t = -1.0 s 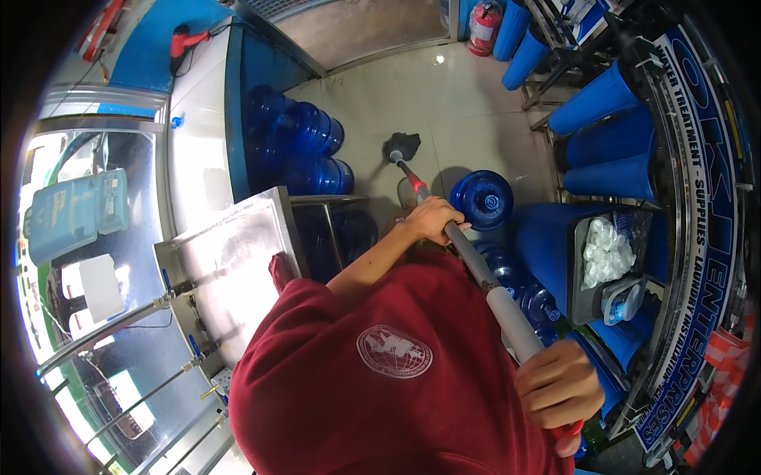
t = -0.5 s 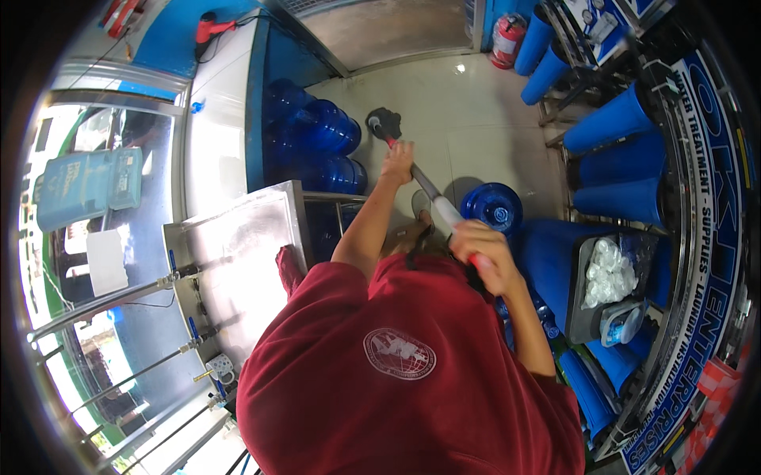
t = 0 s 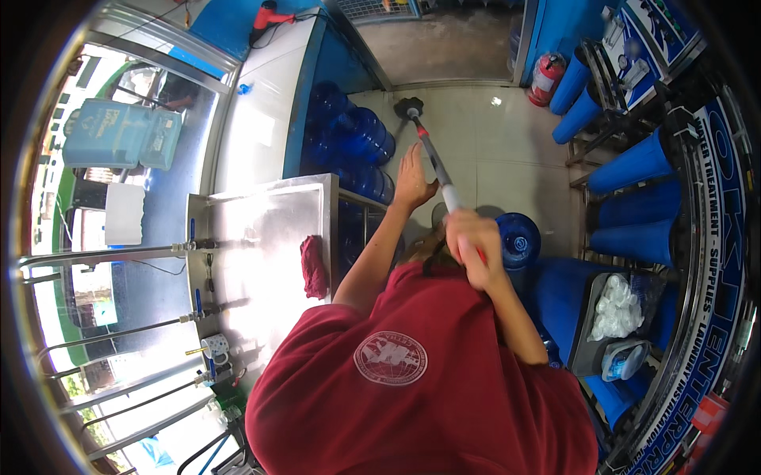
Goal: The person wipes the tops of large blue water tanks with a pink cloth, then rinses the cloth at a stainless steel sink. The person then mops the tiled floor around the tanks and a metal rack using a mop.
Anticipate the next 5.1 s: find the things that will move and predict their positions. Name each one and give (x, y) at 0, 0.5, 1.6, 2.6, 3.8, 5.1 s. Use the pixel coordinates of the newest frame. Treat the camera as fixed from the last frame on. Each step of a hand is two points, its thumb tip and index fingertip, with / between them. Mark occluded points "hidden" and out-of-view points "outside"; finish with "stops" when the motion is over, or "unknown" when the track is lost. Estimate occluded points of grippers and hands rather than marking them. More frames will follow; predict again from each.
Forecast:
mop with gray and red handle: (436, 165) (473, 247) (405, 168) (378, 155) (397, 429) (472, 322)
left hand: (438, 181)/(420, 146) (471, 244)/(477, 236) (450, 180)/(451, 170) (435, 159)/(410, 130) (436, 379)/(421, 369) (488, 346)/(477, 348)
right hand: (459, 246)/(467, 256) (476, 350)/(484, 344) (354, 171)/(397, 210) (412, 165)/(426, 184) outside (483, 423)/(492, 426)

